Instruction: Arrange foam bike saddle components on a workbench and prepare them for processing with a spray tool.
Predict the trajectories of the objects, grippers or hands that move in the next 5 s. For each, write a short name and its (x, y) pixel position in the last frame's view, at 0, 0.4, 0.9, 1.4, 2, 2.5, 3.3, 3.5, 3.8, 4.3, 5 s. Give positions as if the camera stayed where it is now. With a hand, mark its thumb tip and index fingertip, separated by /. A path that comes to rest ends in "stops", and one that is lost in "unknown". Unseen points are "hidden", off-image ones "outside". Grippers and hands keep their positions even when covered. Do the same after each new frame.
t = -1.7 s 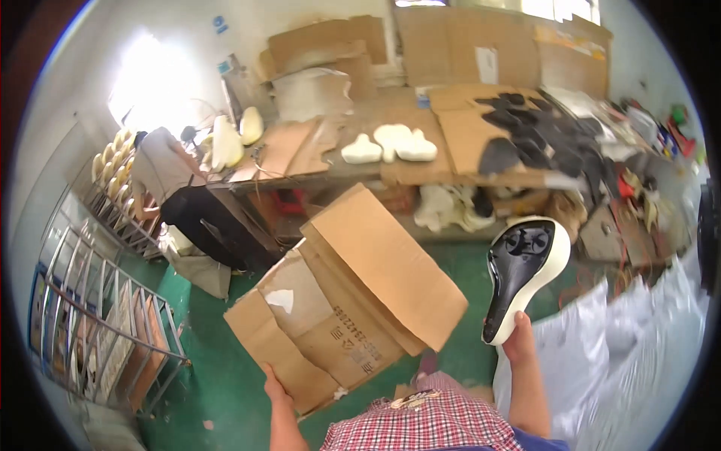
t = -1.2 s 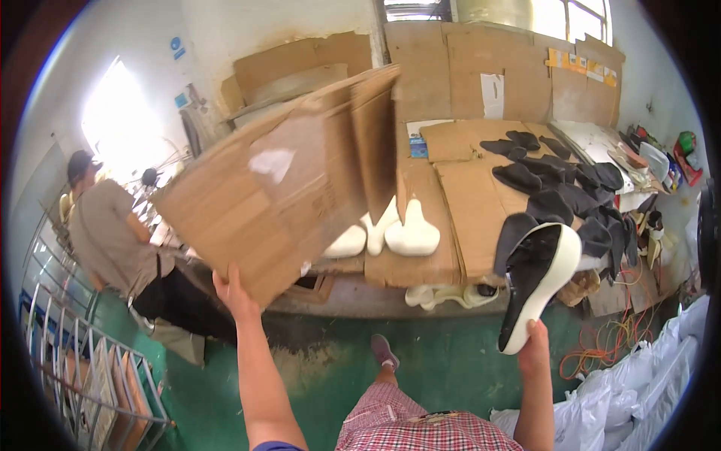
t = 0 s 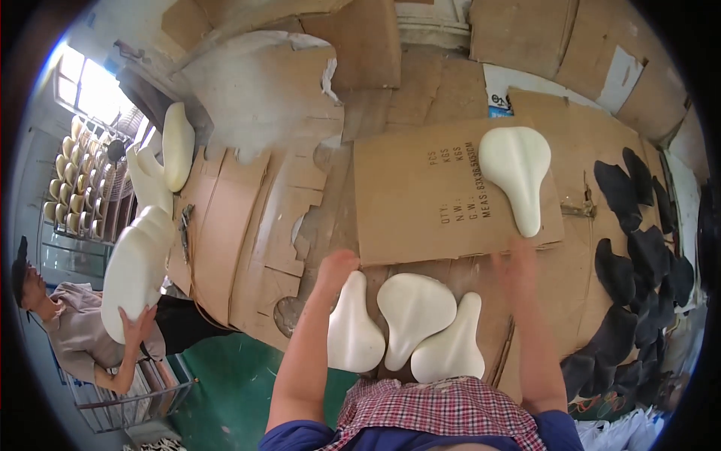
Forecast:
white foam saddle with black underside: (517, 171) (517, 171) (527, 166) (546, 185) (542, 184) (539, 183) (542, 163) (536, 171) (532, 171) (532, 171) (533, 179)
white foam saddle: (451, 350) (473, 348) (463, 205) (494, 194) (493, 202) stops
white foam saddle: (411, 312) (411, 312) (411, 312) (411, 312) (419, 313) (421, 160) (444, 165) (438, 171) stops
white foam saddle: (354, 333) (354, 333) (354, 333) (354, 333) (354, 333) (354, 333) (354, 333) (354, 333) (354, 333) (348, 313) (384, 211)
left hand: (360, 260)/(354, 252) (411, 283)/(406, 272) (438, 227)/(421, 206) (458, 212)/(444, 200) (405, 310)/(392, 280) (404, 160)/(379, 147) (439, 177)/(404, 154) (375, 217)/(355, 198) (277, 331)/(270, 330) (346, 284)/(321, 272) (365, 199)/(360, 204)
right hand: (497, 258)/(512, 241) (499, 312)/(514, 292) (497, 150)/(510, 137) (554, 216)/(563, 206) (548, 215)/(558, 203) (549, 217)/(558, 203) (554, 205)/(557, 186) (560, 206)/(562, 190) (462, 284)/(445, 273) (442, 287)/(435, 274) (558, 205)/(557, 204)

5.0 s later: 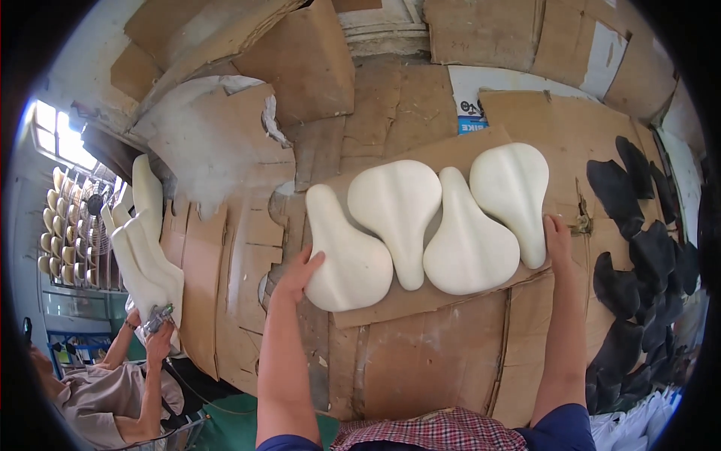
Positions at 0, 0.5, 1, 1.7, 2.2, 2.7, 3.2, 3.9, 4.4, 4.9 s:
flattened brown cardboard box: (428, 231) (430, 234) (383, 348) (406, 372) stops
white foam saddle with black underside: (514, 194) (515, 192) (481, 347) (462, 394) (462, 394) hidden hidden hidden hidden hidden
white foam saddle: (467, 242) (467, 242) (412, 383) (379, 385) hidden hidden hidden hidden hidden hidden
white foam saddle: (398, 211) (398, 211) (347, 338) (333, 364) hidden hidden hidden hidden hidden hidden
white foam saddle: (344, 259) (345, 259) (290, 371) (299, 399) hidden hidden hidden hidden hidden hidden
metal spray gun with hoses: hidden hidden hidden hidden hidden (646, 329) (646, 329) (628, 324) (659, 364) hidden
left hand: (321, 249)/(320, 251) (319, 243)/(313, 241) (269, 361)/(265, 344) (291, 386)/(310, 391) (370, 350)/(343, 346) (624, 371)/(626, 363) (618, 328)/(618, 324) (590, 448)/outside (658, 381)/(660, 378) (673, 364)/(673, 355)
right hand: (546, 220)/(545, 216) (545, 222)/(542, 218) (502, 372)/(504, 362) (466, 402)/(475, 389) outside/(530, 447) (613, 417)/(613, 414) (639, 381)/(640, 379) (623, 328)/(624, 324) (648, 374)/(649, 368) unknown

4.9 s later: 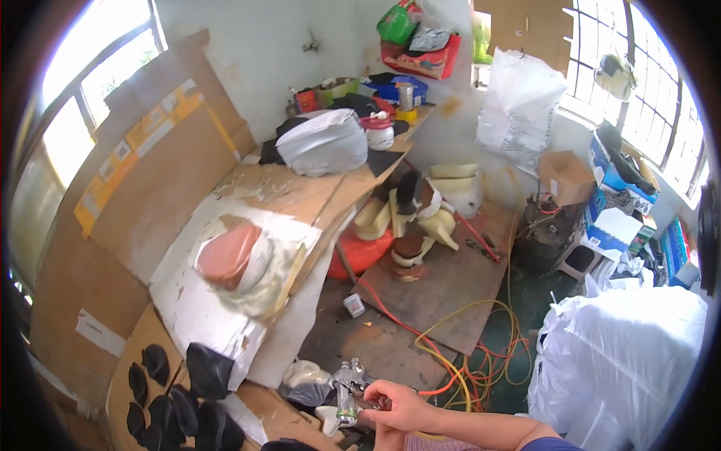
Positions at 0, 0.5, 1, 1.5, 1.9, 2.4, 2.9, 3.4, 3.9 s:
metal spray gun with hoses: (351, 392) (340, 320) (359, 289) (379, 257) (393, 232) (394, 241) (373, 246) (350, 196) (296, 397)
left hand: (404, 413)/(392, 399) (374, 332)/(380, 328) (353, 309)/(362, 309) (408, 290)/(417, 289) (415, 271)/(428, 265) (415, 277)/(431, 273) (408, 276)/(407, 279) (392, 265)/(385, 261) outside
right hand: (363, 415)/(368, 402) (429, 286)/(429, 285) (385, 118)/(388, 118) (353, 144)/(352, 133) (350, 140)/(349, 131) (368, 123)/(351, 115) (385, 135)/(382, 145) (382, 218)/(357, 244) (311, 393)/(293, 401)

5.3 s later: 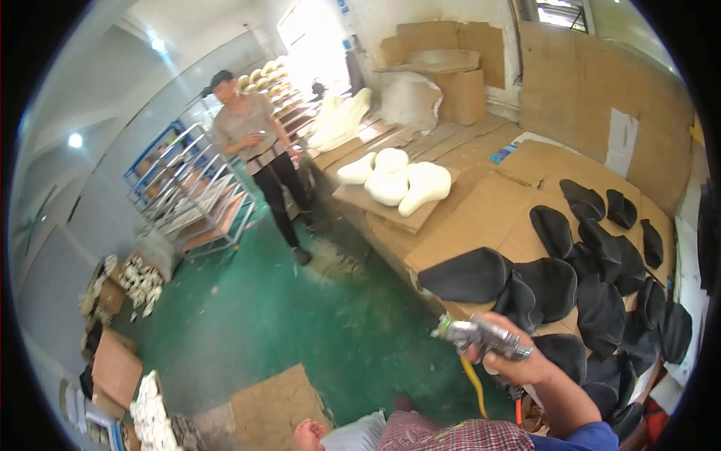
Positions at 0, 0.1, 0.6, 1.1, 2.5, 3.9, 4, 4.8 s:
metal spray gun with hoses: (484, 336) (481, 288) (436, 206) (386, 177) (321, 171) (325, 156) (331, 152) (313, 143)
left hand: (303, 420)/(304, 419) (298, 399)/(299, 399) (316, 317)/(317, 319) (308, 288)/(310, 288) (293, 284)/(296, 284) (295, 275)/(297, 276) (296, 275)/(297, 276) (294, 264)/(295, 265)
right hand: (484, 360)/(476, 318) (480, 310)/(478, 267) (425, 213)/(436, 198) (372, 188)/(394, 174) (311, 181)/(329, 168) (317, 163)/(333, 153) (322, 159)/(338, 150) (304, 151)/(320, 143)

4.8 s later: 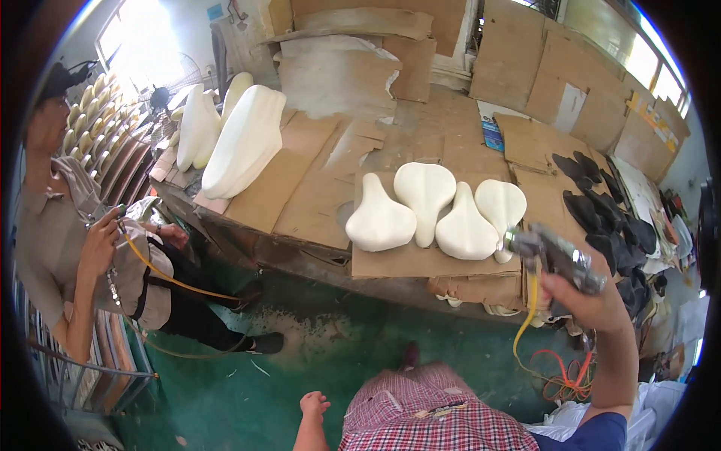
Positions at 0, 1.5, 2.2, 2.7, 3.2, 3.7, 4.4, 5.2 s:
metal spray gun with hoses: (554, 257) (529, 361) hidden hidden hidden hidden hidden hidden
left hand: (319, 395)/(319, 394) (325, 371)/(329, 365) outside unknown
right hand: (549, 286)/(541, 244) (504, 376)/(528, 341) unknown

